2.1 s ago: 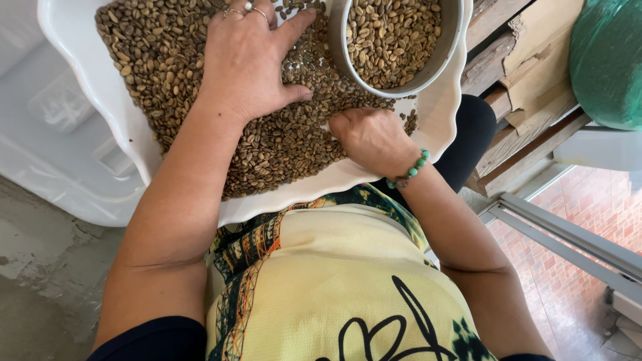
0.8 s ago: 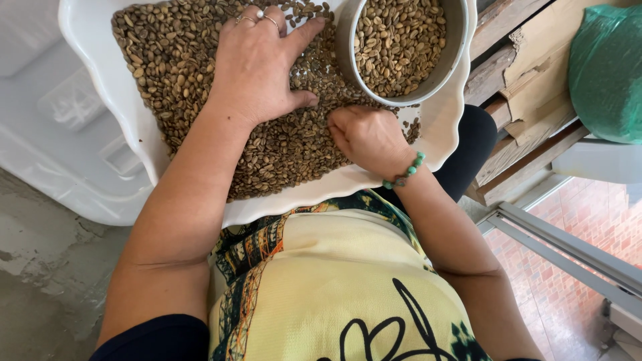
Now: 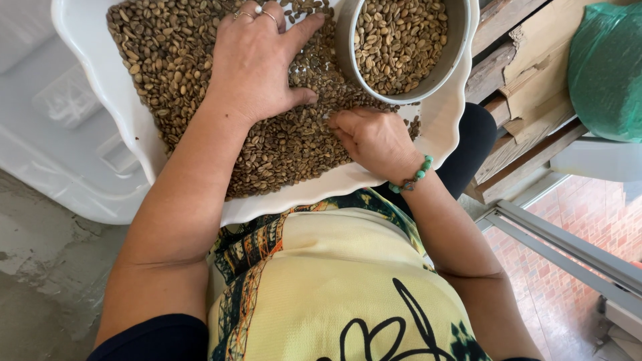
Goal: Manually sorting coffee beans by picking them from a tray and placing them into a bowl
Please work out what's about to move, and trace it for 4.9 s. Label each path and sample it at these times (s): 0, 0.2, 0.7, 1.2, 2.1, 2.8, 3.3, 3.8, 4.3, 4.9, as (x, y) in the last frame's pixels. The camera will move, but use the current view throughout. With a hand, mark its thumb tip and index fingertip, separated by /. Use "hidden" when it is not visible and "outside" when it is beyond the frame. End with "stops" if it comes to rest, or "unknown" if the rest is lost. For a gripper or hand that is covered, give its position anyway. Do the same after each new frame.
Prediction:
left hand: (315, 99)/(317, 13) (315, 100)/(318, 14) (315, 99)/(317, 13) (316, 99)/(317, 13) (316, 100)/(318, 13) (315, 100)/(318, 12) (316, 96)/(318, 12) (316, 98)/(317, 13) (315, 95)/(317, 10) (316, 83)/(318, 12)
right hand: (341, 129)/(330, 122) (348, 134)/(337, 129) (348, 129)/(335, 124) (340, 122)/(339, 133) (353, 125)/(342, 121) (373, 127)/(366, 130) (334, 151)/(323, 149) (367, 126)/(351, 126) (434, 117)/(456, 97) (436, 120)/(442, 122)

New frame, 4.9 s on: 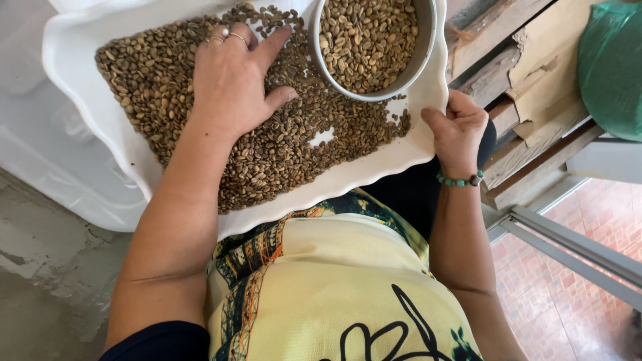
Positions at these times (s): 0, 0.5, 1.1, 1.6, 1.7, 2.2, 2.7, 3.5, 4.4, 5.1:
pile of dark coffee beans: (267, 135) (267, 135) (268, 137) (269, 139) (269, 140) (267, 136) (267, 136) (235, 111) (231, 110) (227, 106)
left hand: (298, 93)/(289, 25) (297, 90)/(286, 22) (298, 94)/(288, 24) (298, 92)/(288, 24) (298, 92)/(288, 24) (297, 93)/(288, 24) (297, 96)/(292, 28) (346, 162)/(358, 143) (359, 142)/(361, 100) (313, 143)/(323, 107)
right hand: (426, 113)/(433, 114) (419, 81)/(410, 90) (332, 137)/(329, 130) (343, 154)/(331, 136) (345, 153)/(337, 131) (394, 127)/(390, 123) (424, 135)/(410, 108) (420, 120)/(414, 96) stops

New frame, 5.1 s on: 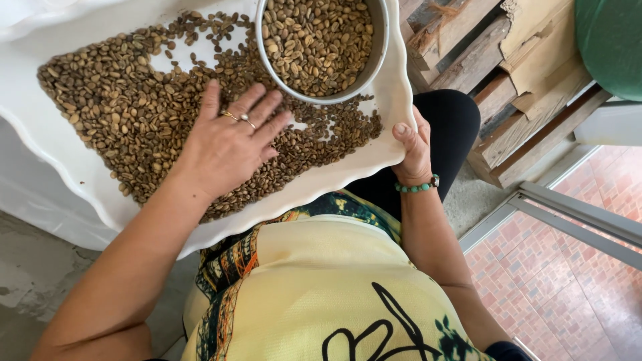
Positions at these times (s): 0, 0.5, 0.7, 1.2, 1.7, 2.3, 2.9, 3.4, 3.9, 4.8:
white scalloped plastic tray: (213, 100) (214, 112) (219, 113) (233, 112) (232, 121) (231, 120) (233, 110) (231, 109) (198, 113) (198, 113)
pile of dark coffee beans: (191, 118) (201, 126) (203, 127) (218, 140) (215, 150) (221, 150) (227, 143) stops
left hand: (281, 151)/(289, 114) (267, 139)/(261, 77) (260, 141)/(249, 68) (229, 74)/(242, 32) (246, 93)/(251, 62) (257, 90)/(255, 62) (258, 93)/(265, 78) (246, 85)/(259, 70) (237, 75)/(252, 62) (263, 108)/(245, 64)
right hand: (390, 122)/(386, 96) (396, 128)/(389, 99) (396, 129)/(391, 96) (397, 131)/(393, 95) (391, 132)/(387, 108) (389, 135)/(386, 107) (399, 140)/(393, 106) (395, 133)/(397, 120) (265, 159)/(244, 139) (306, 146)/(296, 133)

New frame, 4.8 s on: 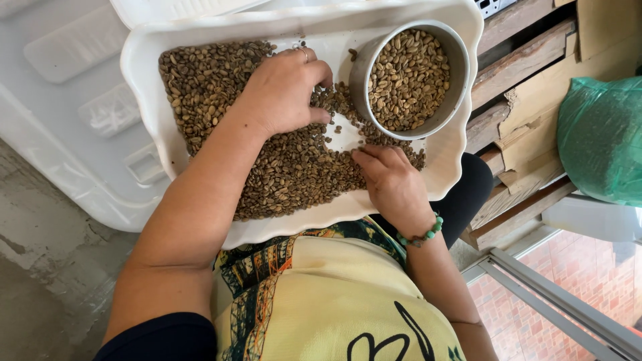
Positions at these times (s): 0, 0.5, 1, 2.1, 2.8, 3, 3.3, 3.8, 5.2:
left hand: (331, 125)/(324, 84) (324, 113)/(323, 86) (329, 126)/(322, 83) (327, 120)/(323, 82) (327, 120)/(324, 82) (327, 120)/(323, 82) (328, 121)/(324, 81) (326, 117)/(324, 82) (330, 122)/(326, 84)
right hand: (360, 166)/(354, 153) (340, 179)/(326, 168) (351, 166)/(342, 155) (370, 176)/(364, 167) (355, 166)/(345, 152) (367, 159)/(360, 145) (359, 175)/(350, 165) (380, 276)/(385, 258) (358, 184)/(344, 174)

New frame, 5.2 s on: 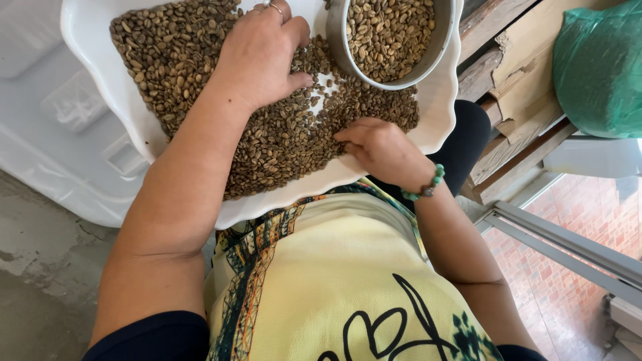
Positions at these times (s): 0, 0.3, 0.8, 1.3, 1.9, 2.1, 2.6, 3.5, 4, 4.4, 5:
left hand: (312, 83)/(300, 40) (314, 86)/(300, 39) (310, 83)/(301, 41) (276, 43)/(296, 33) (293, 40)/(305, 9) (299, 40)/(310, 3) (273, 35)/(296, 13) (271, 44)/(292, 11) stops
right hand: (350, 146)/(335, 137) (343, 132)/(328, 122) (338, 135)/(315, 117) (313, 98)/(284, 69) (363, 88)/(367, 68) (377, 80)/(372, 69) (290, 115)/(269, 106) (331, 116)/(321, 103) (308, 98)/(280, 75) (321, 113)/(302, 89) (321, 104)/(289, 72)

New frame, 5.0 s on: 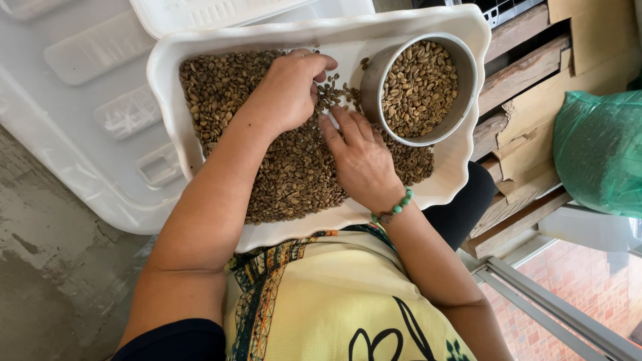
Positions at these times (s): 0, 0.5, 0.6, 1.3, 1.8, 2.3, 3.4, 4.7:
left hand: (309, 90)/(336, 65) (312, 96)/(335, 65) (313, 93)/(336, 66) (316, 95)/(336, 68) (317, 94)/(335, 68) (323, 105)/(337, 69) stops
right hand: (347, 148)/(324, 116) (334, 158)/(319, 141) (340, 158)/(326, 144) (348, 183)/(332, 171) (348, 191)/(332, 181) (350, 162)/(336, 154) (323, 140)/(325, 142) (347, 154)/(338, 150)

